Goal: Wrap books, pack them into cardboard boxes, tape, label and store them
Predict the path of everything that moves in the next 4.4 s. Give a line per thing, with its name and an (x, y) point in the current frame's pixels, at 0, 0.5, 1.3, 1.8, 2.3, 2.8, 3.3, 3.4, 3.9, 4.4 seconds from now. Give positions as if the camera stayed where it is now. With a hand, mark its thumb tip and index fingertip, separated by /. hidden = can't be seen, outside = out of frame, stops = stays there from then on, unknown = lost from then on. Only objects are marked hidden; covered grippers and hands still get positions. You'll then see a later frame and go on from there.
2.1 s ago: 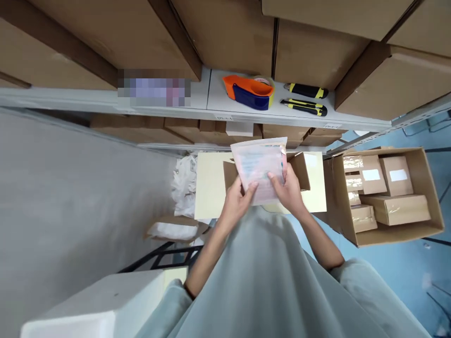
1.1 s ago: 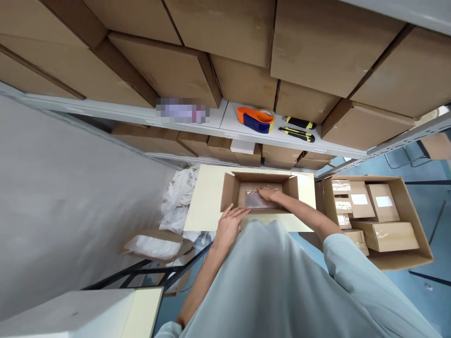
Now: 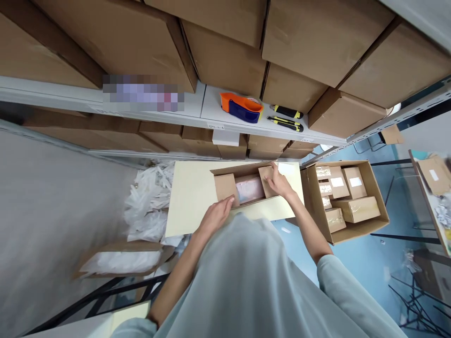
small brown cardboard box: (245, 186) (247, 185) (247, 182) (231, 192) stops
orange and blue tape dispenser: (242, 107) (242, 107) (242, 107) (238, 106) (236, 106) (242, 167) (225, 191) (225, 193) (252, 193) (255, 177)
left hand: (232, 200)/(236, 197) (235, 185)/(218, 170) (227, 185)/(226, 182) (230, 140)/(232, 135) (227, 136)/(229, 129) (226, 184)/(227, 180) (193, 188)/(189, 176) (195, 190)/(189, 186) (163, 186)/(166, 188) (199, 187)/(206, 191)
right hand: (267, 176)/(269, 163) (267, 178)/(279, 164) (270, 183)/(271, 179) (246, 124)/(247, 111) (240, 120)/(241, 111) (228, 183)/(230, 171) (221, 209)/(221, 197) (224, 209)/(224, 199) (249, 206)/(256, 203) (252, 183)/(263, 182)

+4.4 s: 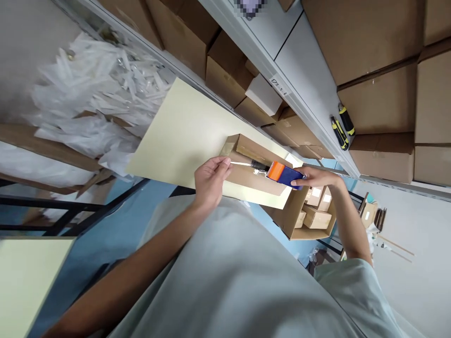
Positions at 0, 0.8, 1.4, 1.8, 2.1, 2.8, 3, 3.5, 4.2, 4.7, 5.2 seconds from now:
small brown cardboard box: (254, 164) (249, 164) (258, 168) (259, 169) (260, 169) (259, 170) (267, 173) (275, 189) (266, 176) (260, 168) (243, 151)
orange and blue tape dispenser: (285, 175) (274, 175) (267, 176) (305, 194) (297, 188) (288, 186) (292, 182) (327, 94) (316, 90) stops
left hand: (231, 158)/(227, 161) (220, 151)/(218, 154) (248, 190)/(243, 152) (249, 189)/(241, 150) (252, 187)/(240, 150) (250, 185)/(241, 151) (260, 188)/(257, 153) (314, 157)/(336, 116) (235, 158)/(220, 140) (244, 156)/(230, 154) (200, 154)/(202, 154)

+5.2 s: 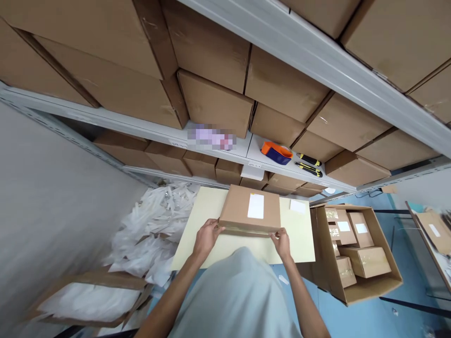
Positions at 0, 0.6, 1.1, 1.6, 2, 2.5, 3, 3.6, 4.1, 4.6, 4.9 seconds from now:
orange and blue tape dispenser: (276, 153) (277, 153) (275, 146) (283, 233) (285, 243) (288, 250) (299, 247) (294, 229) (290, 230) (289, 240) (274, 258)
left hand: (222, 226)/(224, 225) (267, 183)/(263, 186) (241, 217)/(243, 219) (285, 253)/(284, 251) (289, 260)/(284, 256) (286, 250)/(285, 249) (277, 258)/(278, 259) (255, 244)/(254, 245) (253, 237)/(245, 238) unknown
right hand: (271, 233)/(271, 238) (278, 166)/(282, 157) (278, 159)/(281, 153) (288, 247)/(283, 242) (290, 258)/(285, 255) (295, 262)/(294, 257) (304, 256)/(306, 253) (293, 241)/(294, 238) (288, 242)/(291, 238) (288, 249)/(287, 246) (280, 260)/(277, 262)

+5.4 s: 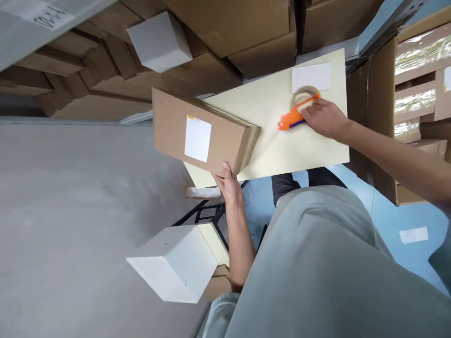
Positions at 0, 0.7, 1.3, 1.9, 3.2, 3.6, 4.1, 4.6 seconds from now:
small brown cardboard box: (204, 136) (206, 141) (207, 147) (213, 152) (225, 144) (228, 145) (230, 145) (224, 146)
orange and blue tape dispenser: (299, 109) (260, 151) (253, 165) (312, 131) (316, 139) (301, 123) (289, 112) hidden
left hand: (223, 161)/(210, 157) (211, 180)/(192, 160) (229, 114)/(200, 102) (249, 134)/(221, 116) (275, 161)/(271, 155) (277, 160)/(274, 158) (274, 164)/(275, 159) unknown
right hand: (311, 117)/(306, 118) (270, 150)/(266, 151) (256, 177)/(252, 180) (321, 135)/(315, 137) (323, 144)/(313, 140) (305, 135)/(306, 126) (288, 123)/(293, 118) outside

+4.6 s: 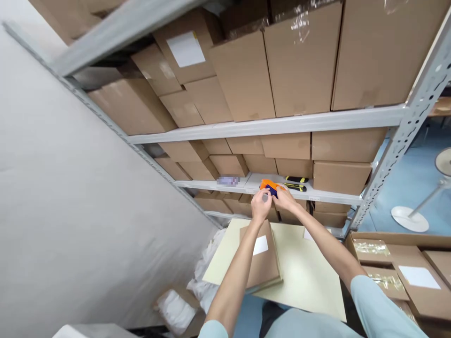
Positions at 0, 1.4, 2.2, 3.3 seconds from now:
orange and blue tape dispenser: (269, 188) (269, 178) stops
left hand: (269, 194)/(271, 194) (279, 223)/(282, 223) (273, 256)/(275, 257) (268, 240)/(270, 242)
right hand: (274, 196)/(275, 191) (296, 188)/(291, 185) (292, 274)/(289, 275) (292, 270)/(290, 277)

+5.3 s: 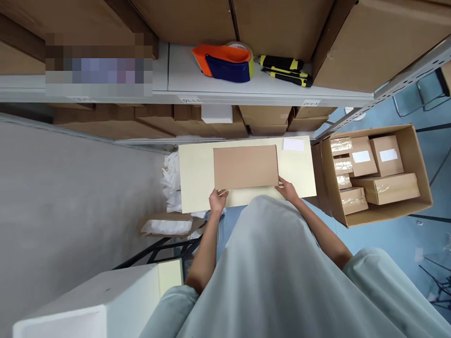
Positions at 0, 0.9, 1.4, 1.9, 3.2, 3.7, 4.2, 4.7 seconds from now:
small brown cardboard box: (246, 169) (254, 171) (256, 167) (252, 161) stops
left hand: (229, 191)/(227, 185) (225, 180)/(221, 176) (233, 178)/(231, 173) (246, 156)/(237, 147) (287, 146)/(287, 148) (292, 137)/(286, 139) (284, 134)/(284, 142) (281, 135)/(283, 142)
right hand: (276, 188)/(275, 175) (291, 169)/(287, 164) (285, 170)/(282, 161) (288, 156)/(287, 156) (307, 146)/(303, 147) (297, 147)/(293, 146) (289, 151)/(285, 140) (289, 149)/(285, 140)

